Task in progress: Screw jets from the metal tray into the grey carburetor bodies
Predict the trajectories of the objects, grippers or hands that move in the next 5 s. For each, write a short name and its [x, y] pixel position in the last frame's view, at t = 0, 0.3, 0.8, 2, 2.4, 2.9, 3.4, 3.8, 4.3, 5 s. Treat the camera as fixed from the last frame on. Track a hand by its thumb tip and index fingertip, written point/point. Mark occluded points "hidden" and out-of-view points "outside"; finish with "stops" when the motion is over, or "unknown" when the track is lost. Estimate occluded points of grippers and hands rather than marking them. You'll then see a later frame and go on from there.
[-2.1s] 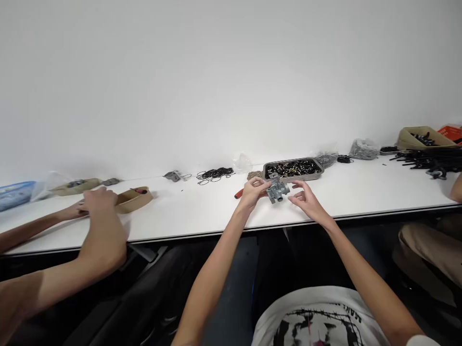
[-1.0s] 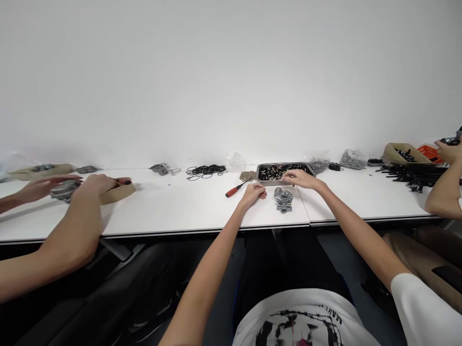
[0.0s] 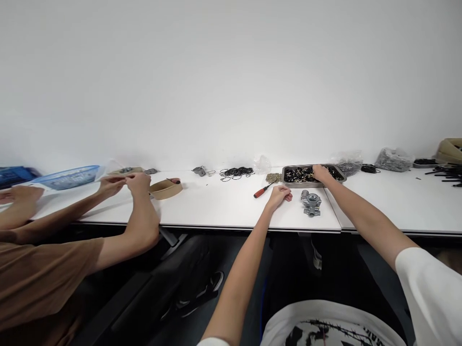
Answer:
brass shaft with black lever: hidden hidden [315, 164] [287, 185] [288, 185] [288, 185] [290, 185] [284, 183] [284, 187] [294, 199]
left hand: [294, 189]/[290, 192] [294, 189]/[290, 192] [293, 188]/[290, 191] [290, 185]/[286, 187] [290, 186]/[286, 187] [290, 185]/[287, 187] [292, 186]/[289, 187] [286, 179]/[283, 181] [287, 184]/[282, 187] [294, 192]/[290, 195]
right hand: [310, 176]/[313, 172] [311, 176]/[314, 172] [313, 169]/[313, 170] [319, 178]/[315, 177] [319, 174]/[317, 176] [302, 177]/[301, 178] [293, 184]/[293, 186] [287, 180]/[289, 183] [297, 181]/[299, 190] [305, 181]/[300, 192]

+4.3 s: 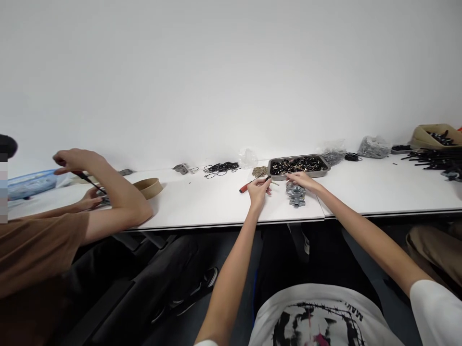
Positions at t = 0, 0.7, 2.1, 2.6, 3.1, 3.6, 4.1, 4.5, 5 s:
brass shaft with black lever: [270, 180] [280, 191] [288, 194] stops
left hand: [273, 176]/[268, 180] [280, 183]/[276, 187] [291, 192]/[288, 193] [293, 192]/[289, 193] [292, 191]/[289, 192] stops
right hand: [283, 173]/[285, 181] [291, 172]/[286, 183] [296, 173]/[289, 182] stops

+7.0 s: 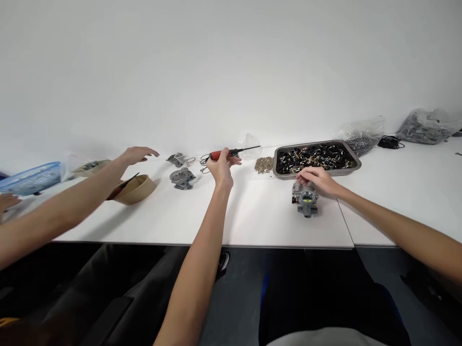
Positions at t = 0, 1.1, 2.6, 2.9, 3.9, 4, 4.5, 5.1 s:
red-handled screwdriver: [230, 153] [243, 164] stops
small brass disc: hidden hidden [320, 160] [315, 169] [308, 179] [307, 179] [305, 181] [304, 194]
left hand: [230, 148]/[227, 153] [241, 158]/[236, 162] [239, 157]/[234, 161] [237, 157]/[232, 160] [240, 158]/[233, 161] [239, 158]/[232, 161] stops
right hand: [299, 173]/[296, 180] [343, 155]/[340, 158] [319, 159]/[317, 160] [317, 170]/[317, 171] [307, 181]/[308, 180] [307, 181]/[309, 181] [305, 181]/[309, 183] [306, 194]/[314, 195]

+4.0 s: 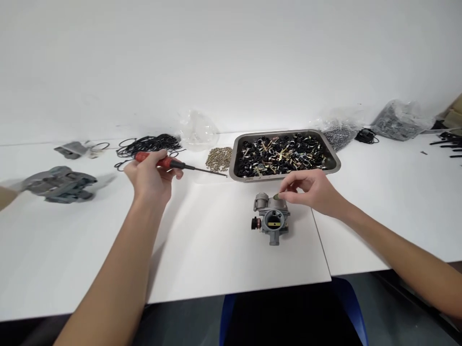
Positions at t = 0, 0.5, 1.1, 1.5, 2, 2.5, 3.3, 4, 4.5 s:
red-handled screwdriver: [173, 163] [174, 162] [174, 163] [175, 163] [171, 163] [214, 173] [217, 174] [227, 124] [199, 129]
small brass disc: [277, 197] [273, 205] [272, 219] stops
left hand: [170, 154]/[156, 159] [168, 150]/[155, 155] [167, 151]/[156, 156] [167, 150]/[156, 154] [163, 143]/[155, 159] [203, 150]/[201, 168] [209, 149]/[206, 170] [257, 127]/[238, 122] [219, 105]/[201, 119]
right hand: [276, 198]/[280, 196] [274, 204]/[280, 202] [276, 217]/[287, 219] [273, 218]/[277, 217] [271, 200]/[271, 197] [267, 200]/[266, 192] [263, 201]/[266, 198] [278, 188]/[280, 189] [266, 249]/[245, 206]

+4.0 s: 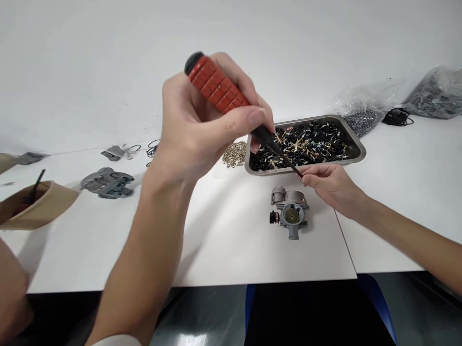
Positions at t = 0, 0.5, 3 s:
red-handled screwdriver: [242, 111] [213, 120] hidden
left hand: [276, 112]/[254, 108] [231, 92]/[214, 109] unknown
right hand: [297, 181]/[298, 181] [286, 244]/[264, 200] [280, 231]/[268, 213]

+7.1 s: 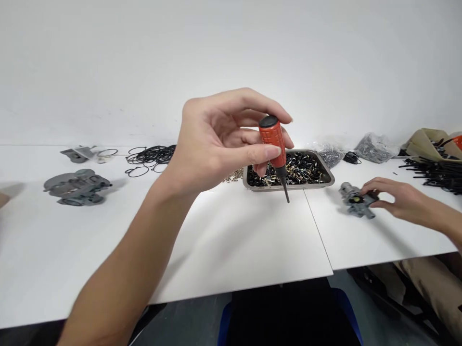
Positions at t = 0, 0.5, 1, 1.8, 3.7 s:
grey carburetor body: [78, 187] [78, 187] [78, 187] [91, 189] [282, 228]
red-handled screwdriver: [276, 154] [285, 167] [249, 207] [218, 199] [218, 199]
left hand: [288, 156]/[289, 127] [290, 165]/[291, 150] [239, 210]/[233, 209] [115, 177]/[91, 184] unknown

